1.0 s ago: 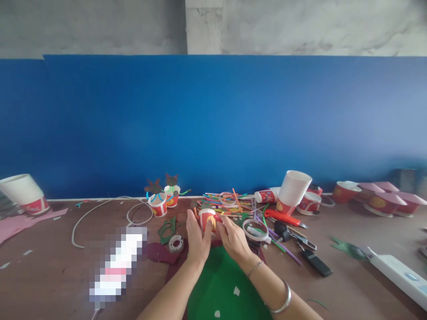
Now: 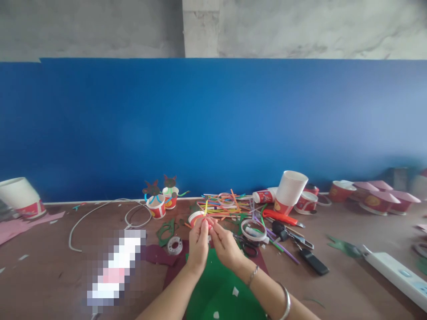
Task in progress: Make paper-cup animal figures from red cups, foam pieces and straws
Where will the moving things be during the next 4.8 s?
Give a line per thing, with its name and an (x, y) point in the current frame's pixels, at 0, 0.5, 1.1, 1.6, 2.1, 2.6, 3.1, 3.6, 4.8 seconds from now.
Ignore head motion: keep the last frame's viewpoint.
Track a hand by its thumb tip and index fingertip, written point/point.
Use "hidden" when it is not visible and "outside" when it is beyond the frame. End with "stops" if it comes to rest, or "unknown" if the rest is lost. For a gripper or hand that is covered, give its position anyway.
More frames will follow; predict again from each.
red paper-cup animal with green foam head: (199, 220) (198, 220) (198, 219) (202, 224) (197, 218) (199, 220) (205, 219) hidden (211, 222)
white marker with red end: hidden hidden hidden hidden (217, 226) (231, 219) (225, 211) (223, 228) (234, 232)
left hand: (206, 220)/(213, 225) (203, 220)/(210, 226) (205, 218)/(211, 227) (195, 213)/(204, 219) (208, 220)/(216, 221) (202, 221)/(193, 211) (209, 228)/(193, 211) unknown
right hand: (207, 230)/(207, 237) (207, 229)/(209, 237) (208, 227)/(209, 240) (207, 231)/(206, 244) (210, 228)/(208, 233) (230, 224)/(231, 225) (227, 222)/(219, 212) (226, 235)/(217, 220) (227, 223)/(227, 223)

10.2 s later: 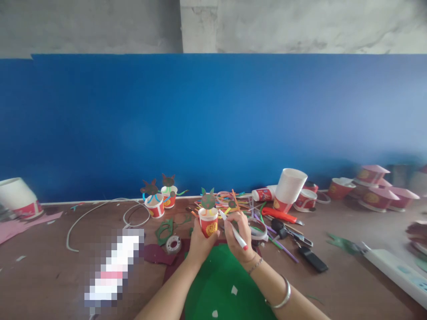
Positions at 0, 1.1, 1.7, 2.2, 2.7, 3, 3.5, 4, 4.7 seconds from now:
red paper-cup animal with green foam head: (208, 220) (215, 229) (219, 227) (217, 229) (216, 233) (217, 237) (216, 239) (216, 241) (214, 242)
white marker with red end: (237, 235) (246, 221) (252, 220) (245, 220) (241, 221) (238, 224) stops
left hand: (217, 231)/(207, 218) (206, 222)/(204, 209) (200, 219)/(200, 212) (201, 217)/(202, 219) (199, 215)/(201, 220) (204, 218)/(206, 220) (202, 217)/(204, 216) (205, 218)/(206, 221) (206, 220)/(206, 221)
right hand: (228, 222)/(228, 225) (238, 207)/(234, 211) (245, 207)/(240, 210) (236, 208)/(234, 209) (230, 211)/(226, 208) (225, 213)/(223, 219) (228, 211)/(222, 214) (224, 212)/(220, 216) (224, 214)/(223, 219)

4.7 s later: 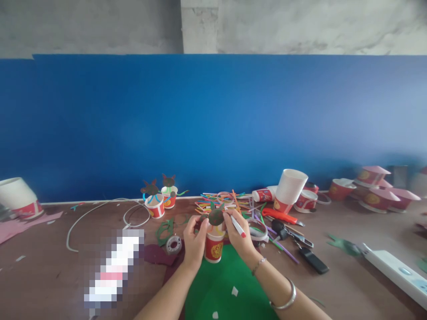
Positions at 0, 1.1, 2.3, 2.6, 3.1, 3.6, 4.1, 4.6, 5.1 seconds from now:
red paper-cup animal with green foam head: (214, 243) (214, 236) (211, 230) (212, 230) (215, 234) (218, 239) (216, 242) stops
left hand: (206, 220)/(207, 221) (201, 217)/(205, 214) (220, 229)/(205, 210) (220, 231)/(206, 211) (223, 232)/(214, 216) (206, 219)/(206, 218) (205, 221)/(206, 218) (206, 219)/(205, 223) (207, 219)/(206, 222)
right hand: (225, 214)/(223, 220) (225, 214)/(221, 211) (224, 213)/(224, 220) (223, 215)/(225, 224) (223, 214)/(222, 221) (224, 214)/(223, 219) (223, 215)/(223, 221) (219, 219)/(217, 223) (219, 218)/(212, 217)

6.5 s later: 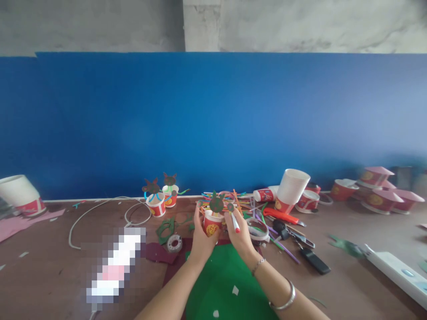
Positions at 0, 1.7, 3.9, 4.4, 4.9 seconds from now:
red paper-cup animal with green foam head: (213, 222) hidden (170, 207) stops
white marker with red end: (235, 221) hidden (203, 200) (232, 221) (221, 230)
left hand: (221, 227)/(198, 205) (189, 220)/(183, 208) (199, 227)/(195, 211) (213, 232)/(219, 222) (212, 222)/(216, 232)

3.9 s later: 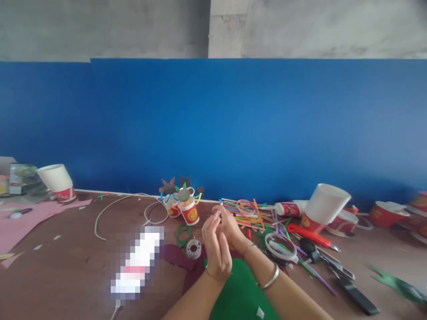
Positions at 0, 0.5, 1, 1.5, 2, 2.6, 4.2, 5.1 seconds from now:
white marker with red end: (222, 207) (251, 233) (242, 241) (252, 240) (256, 240) (258, 242) (242, 244) hidden
red marker cap: hidden hidden hidden (228, 232) (238, 239) (241, 242) hidden hidden
plain red paper cup: hidden hidden hidden hidden hidden hidden (309, 195) (248, 240)
left hand: (220, 235)/(218, 218) (233, 243)/(239, 232) (232, 232)/(235, 243) (222, 226)/(227, 230) (234, 231)/(244, 246) (237, 234)/(245, 244) (223, 233)/(221, 229) (252, 260)/(242, 228)
right hand: (218, 222)/(214, 211) (251, 236)/(249, 225) (241, 248)/(236, 235) (248, 231)/(246, 239) unknown

